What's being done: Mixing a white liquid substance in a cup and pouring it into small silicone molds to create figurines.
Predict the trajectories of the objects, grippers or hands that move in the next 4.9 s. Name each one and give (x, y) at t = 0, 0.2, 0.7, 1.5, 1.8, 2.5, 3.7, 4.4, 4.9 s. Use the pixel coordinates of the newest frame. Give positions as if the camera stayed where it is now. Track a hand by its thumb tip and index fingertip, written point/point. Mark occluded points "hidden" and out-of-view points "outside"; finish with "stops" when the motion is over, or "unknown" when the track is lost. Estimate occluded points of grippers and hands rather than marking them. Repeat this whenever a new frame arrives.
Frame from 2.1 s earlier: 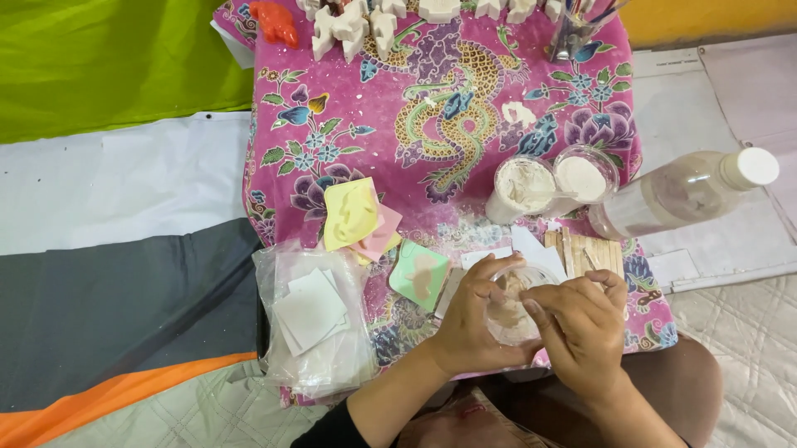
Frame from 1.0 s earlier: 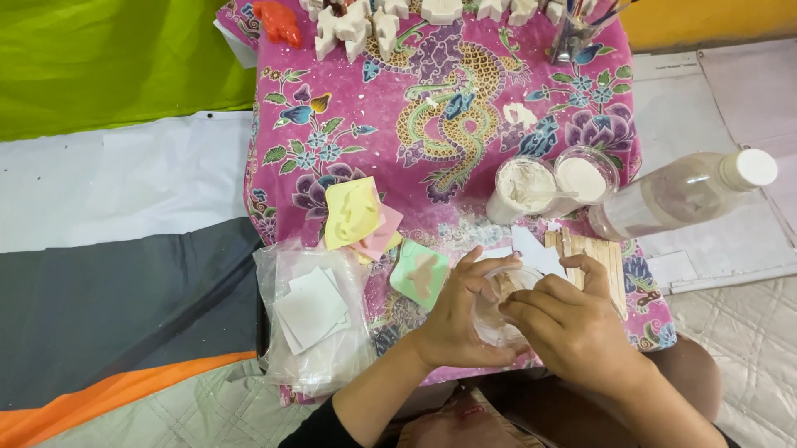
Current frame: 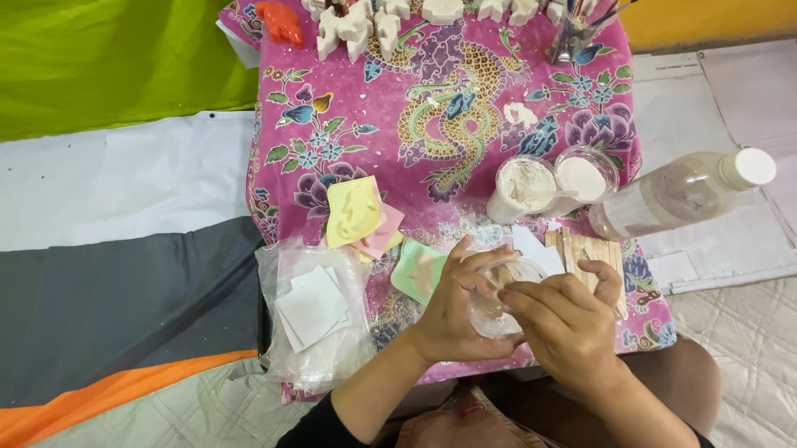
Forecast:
clear plastic mixing cup: (504, 297) (503, 295) (498, 294) (501, 292) (494, 284) (504, 289) (495, 297) (499, 290) (489, 294)
left hand: (518, 341)/(490, 292) (518, 339)/(489, 290) (514, 338)/(489, 266) (526, 327)/(488, 286) (515, 327)/(479, 279) (523, 329)/(489, 282) (490, 346)/(486, 281) (506, 341)/(490, 280) (502, 340)/(481, 283)
right hand: (511, 308)/(505, 303) (505, 308)/(499, 302) (511, 302)/(504, 297) (515, 282)/(508, 284) (502, 303)/(493, 296) (514, 297)/(508, 295) (521, 325)/(496, 312) (509, 293)/(508, 298) (505, 291)/(499, 288)

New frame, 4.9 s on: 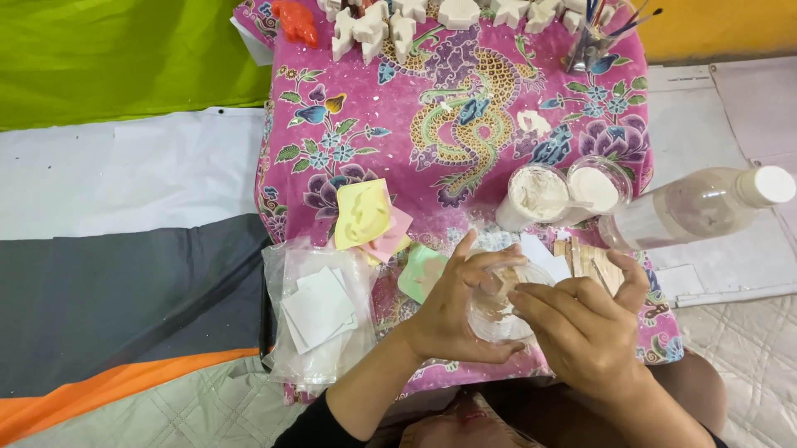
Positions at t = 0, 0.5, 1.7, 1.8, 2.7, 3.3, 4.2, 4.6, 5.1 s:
clear plastic mixing cup: (504, 302) (497, 259) (485, 206) stops
small clear stirring spoon: (506, 299) (499, 252) (503, 203) stops
clear plastic water bottle: (692, 209) (692, 209) (744, 239) (716, 265) (581, 296) (581, 277) (576, 264) stops
white bottle cap: (772, 185) (772, 185) outside (787, 230) (593, 249) (496, 174) (386, 206) (381, 207) (393, 209)
left hand: (515, 348)/(496, 290) (507, 305)/(483, 237) (506, 255)/(454, 191) (546, 264)/(524, 196) (584, 275)/(611, 222) (517, 189)/(479, 188) (408, 218)/(389, 209) (404, 218)/(387, 208) (419, 223)/(404, 209)
right hand: (521, 300)/(515, 297) (511, 308)/(514, 258) (690, 250)/outside (672, 300)/(754, 231) (565, 334)/(597, 245) (565, 313)/(605, 234) (563, 301)/(600, 224) (562, 302)/(593, 222) (560, 305)/(600, 227)

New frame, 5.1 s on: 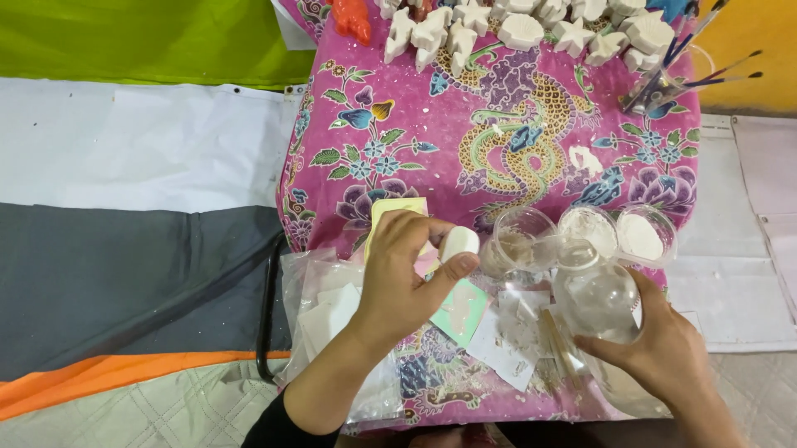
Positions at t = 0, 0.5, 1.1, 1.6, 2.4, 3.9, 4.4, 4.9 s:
clear plastic mixing cup: (519, 243) (519, 243) (519, 243) (519, 243) (523, 231) (551, 291) (543, 343) (551, 341)
small clear stirring spoon: (528, 244) (528, 244) (528, 244) (528, 244) (528, 244) (531, 275) (528, 319) (525, 318)
clear plastic water bottle: (603, 311) (599, 349) outside (792, 292) (729, 261) (766, 278) stops
white bottle cap: (460, 245) (621, 323) outside outside outside outside stops
left hand: (481, 262)/(461, 241) (621, 338)/(582, 300) outside (515, 290)/(475, 197) (528, 273)/(483, 192) (556, 320)/(523, 283) (557, 363)/(519, 330) (553, 349)/(518, 336)
right hand: (582, 347)/(630, 273) (563, 369)/(634, 309) outside/(683, 356) (740, 291)/outside (665, 259)/(783, 257) (558, 310)/(565, 287) (554, 363)/(549, 347) (539, 357)/(537, 354)

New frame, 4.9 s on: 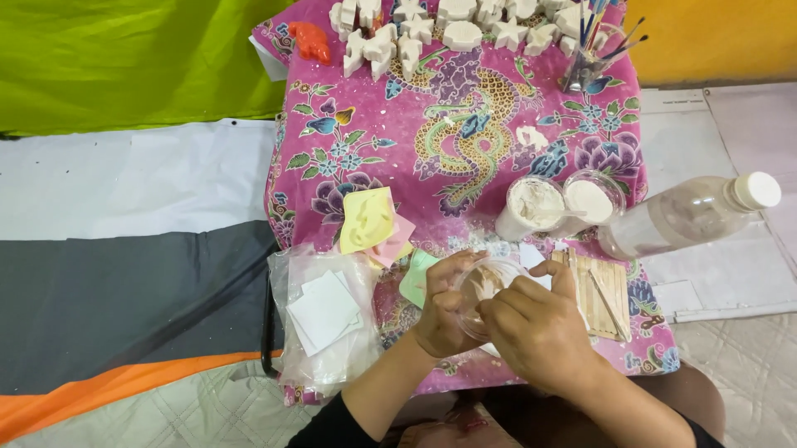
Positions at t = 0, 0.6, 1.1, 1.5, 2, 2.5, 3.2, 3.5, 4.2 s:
clear plastic mixing cup: (491, 296) (483, 275) (479, 276) (475, 284) (471, 290) (475, 287) (483, 281) (480, 283) (479, 296)
small clear stirring spoon: (487, 290) (481, 271) (477, 272) (464, 281) (467, 297) (474, 272) (469, 277) (474, 290) (471, 293)
left hand: (506, 310)/(465, 298) (503, 309)/(478, 259) (499, 299)/(453, 284) (493, 307)/(445, 287) (497, 318)/(446, 296) (498, 298)/(456, 286) (501, 342)/(472, 272) (495, 334)/(480, 261) (492, 339)/(482, 292)
right hand: (488, 316)/(484, 312) (499, 283)/(492, 279) (483, 275)/(483, 280) (484, 280)/(479, 295) (479, 306)/(482, 310) (479, 279)/(483, 291) (484, 289)/(479, 288) (491, 297)/(488, 296) (482, 302)/(475, 300)

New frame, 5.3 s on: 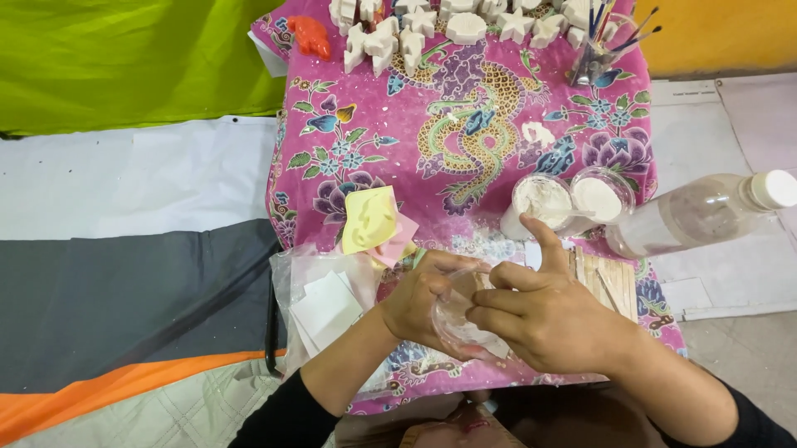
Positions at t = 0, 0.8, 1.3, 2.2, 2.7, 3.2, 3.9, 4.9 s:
clear plastic mixing cup: (468, 311) (465, 284) (468, 289) (467, 281) (466, 301) (467, 310) (483, 284) (483, 230)
small clear stirring spoon: (471, 305) (470, 277) (460, 283) (467, 270) (467, 297) (467, 300) hidden hidden
left hand: (485, 349)/(475, 285) (497, 317)/(469, 276) (495, 324)/(453, 273) (496, 311)/(455, 273) (483, 341)/(453, 286) (481, 350)/(456, 293) (502, 325)/(480, 280) (474, 273)/(460, 223)
right hand: (491, 318)/(474, 316) (478, 284)/(479, 289) (474, 302)/(466, 302) (477, 284)/(473, 285) (504, 311)/(477, 301) (503, 320)/(479, 311) (483, 286)/(487, 298) (480, 253)/(484, 250)

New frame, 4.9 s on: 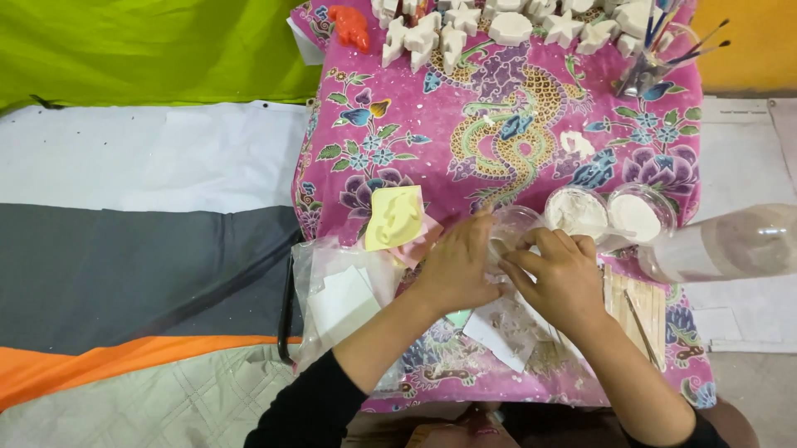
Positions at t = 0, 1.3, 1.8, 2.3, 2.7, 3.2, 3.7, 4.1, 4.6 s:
clear plastic mixing cup: (513, 239) (510, 235) (510, 235) (510, 235) (510, 235) (510, 235) (515, 245) (520, 269) (520, 275)
small clear stirring spoon: hidden (523, 246) (523, 246) (523, 246) (523, 246) (523, 246) (515, 252) (526, 265) (515, 273)
pink square silicone mold: hidden (357, 225) (330, 199) (530, 369) (527, 317) (531, 307) (531, 321) stops
left hand: (499, 282)/(490, 230) (355, 229)/(347, 225) (328, 212)/(299, 191) (506, 389)/(507, 388) (518, 319)/(506, 278) (527, 276)/(489, 187) (530, 272)/(504, 215) (540, 288)/(509, 261) (536, 289)/(492, 281)
right hand: (507, 262)/(511, 260) (492, 293)/(489, 275) (538, 300)/(542, 287) (548, 357)/(542, 323) (541, 308)/(540, 293) (541, 290)/(550, 278) (523, 266)/(525, 252) (527, 279)/(514, 283) (523, 278)/(520, 284)

